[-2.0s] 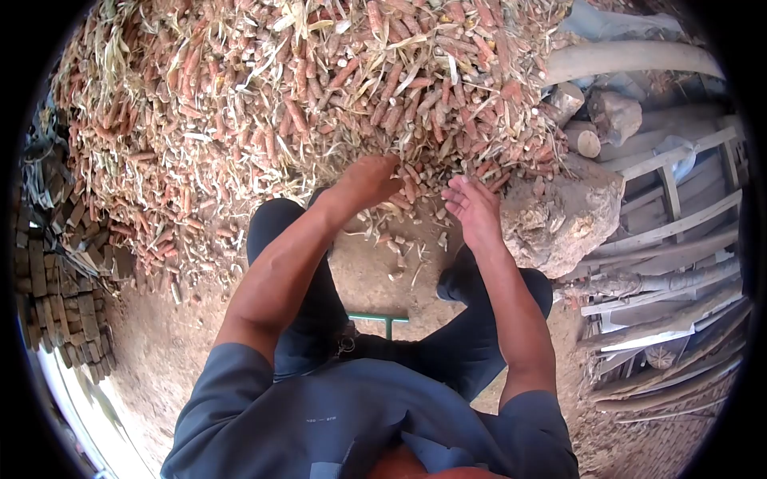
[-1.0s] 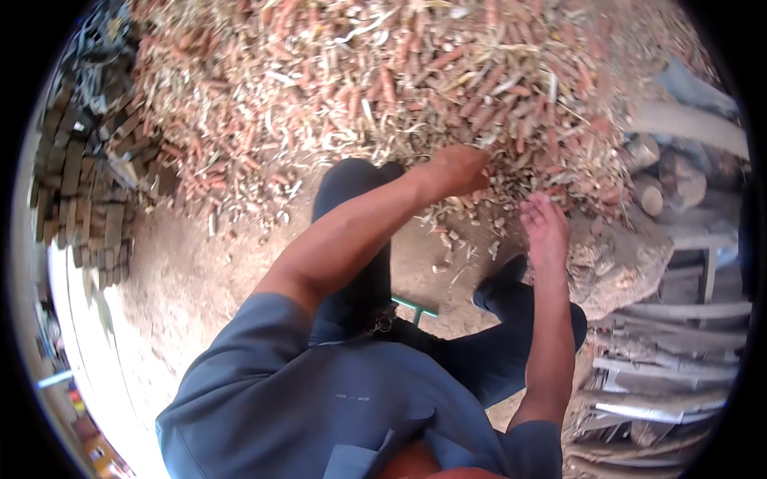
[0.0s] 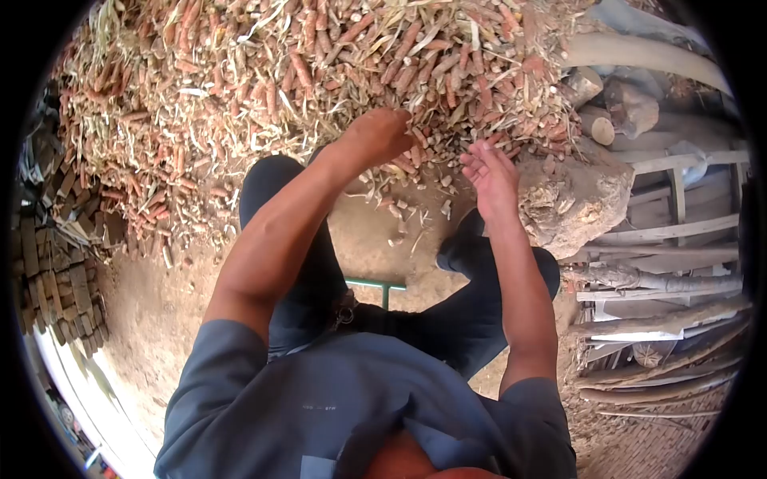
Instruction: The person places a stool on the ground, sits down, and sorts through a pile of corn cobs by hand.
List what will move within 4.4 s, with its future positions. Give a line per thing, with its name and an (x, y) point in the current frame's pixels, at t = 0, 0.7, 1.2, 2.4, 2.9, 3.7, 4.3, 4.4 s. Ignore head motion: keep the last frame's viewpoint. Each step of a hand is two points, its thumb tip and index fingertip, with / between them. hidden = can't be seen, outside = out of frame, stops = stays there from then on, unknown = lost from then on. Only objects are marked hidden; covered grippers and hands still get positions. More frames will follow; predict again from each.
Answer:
bunch of corn cobs and dry husks: (411, 74) (411, 74) (429, 66) (424, 61) (429, 59) (452, 112) outside hidden
left hand: (411, 141)/(406, 119) (406, 86)/(380, 64) (420, 68)/(394, 51) (421, 66)/(402, 58) (431, 67)/(412, 64) (447, 133)/(432, 119) unknown
right hand: (483, 146)/(481, 144) (467, 105)/(468, 112) (446, 75)/(462, 85) (432, 61)/(428, 70) (441, 63)/(436, 71) (458, 127)/(448, 125) (655, 38)/(633, 30) (659, 34)/(657, 44)

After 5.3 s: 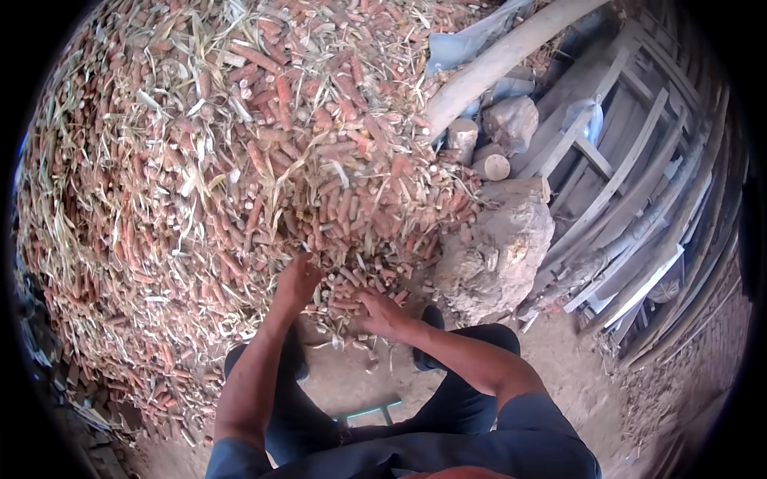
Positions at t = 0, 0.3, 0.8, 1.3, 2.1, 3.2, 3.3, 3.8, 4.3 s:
left hand: (321, 273)/(310, 256) (323, 274)/(311, 256) (320, 275)/(311, 257) (315, 275)/(308, 259) (315, 279)/(303, 268) (315, 278)/(303, 266) (315, 278)/(303, 266) (316, 284)/(306, 275) (328, 307)/(319, 283)
right hand: (355, 318)/(351, 295) (357, 321)/(352, 301) (356, 320)/(353, 298) (354, 324)/(352, 303) (351, 323)/(346, 301) (349, 317)/(344, 298) (350, 318)/(343, 297) (350, 315)/(345, 291) (331, 262)/(346, 239)

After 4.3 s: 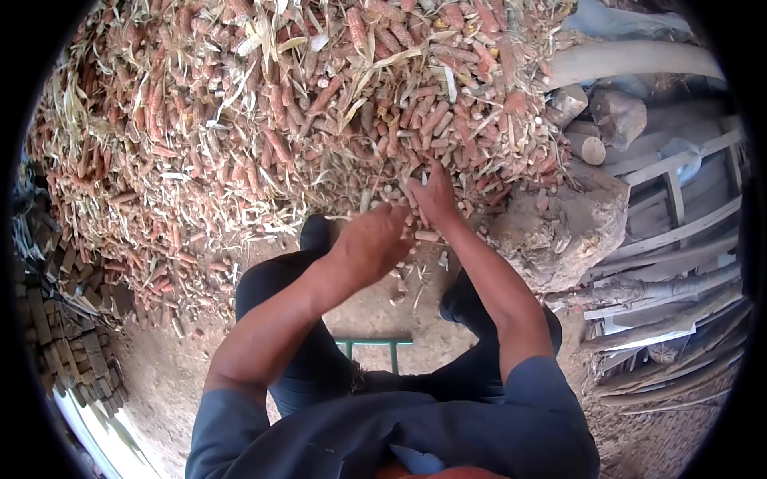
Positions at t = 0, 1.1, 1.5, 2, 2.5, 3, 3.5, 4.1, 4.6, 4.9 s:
handful of reddish corn cobs: (425, 120) (425, 120) (426, 117) (425, 116) (419, 120) (414, 128) (403, 136) (424, 183) (487, 212) hidden
left hand: (406, 245)/(405, 212) (392, 257)/(391, 211) (399, 258)/(399, 214) unknown
right hand: (407, 180)/(432, 159) (414, 123)/(449, 127) (410, 122)/(447, 126) (406, 118)/(437, 122) (410, 119)/(425, 121) (414, 126)/(413, 125) (401, 123)/(406, 120) (419, 180)/(416, 171) (504, 210)/(481, 192) unknown

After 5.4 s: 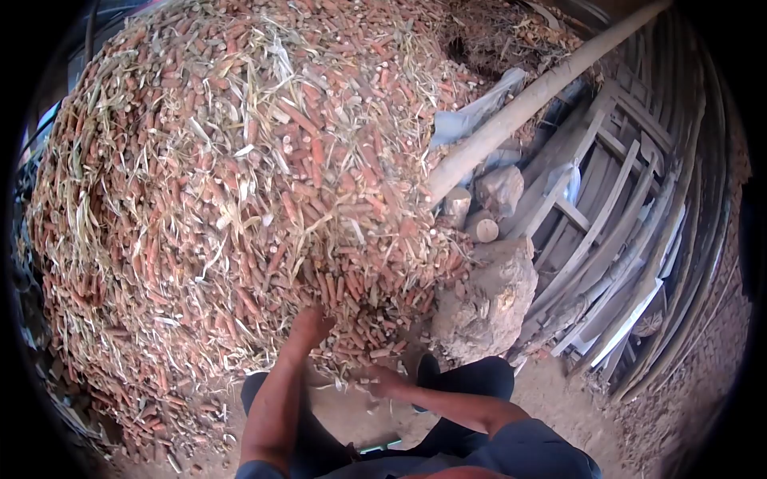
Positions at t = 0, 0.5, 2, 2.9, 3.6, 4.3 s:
left hand: (334, 320)/(323, 315) (334, 320)/(326, 310) (335, 335)/(327, 319) (337, 334)/(331, 313) (335, 337)/(329, 315) (334, 340)/(324, 326)
right hand: (364, 384)/(359, 368) (362, 388)/(362, 376) (344, 310)/(356, 293) (320, 297)/(333, 274) (321, 300)/(334, 283) (314, 298)/(317, 281)

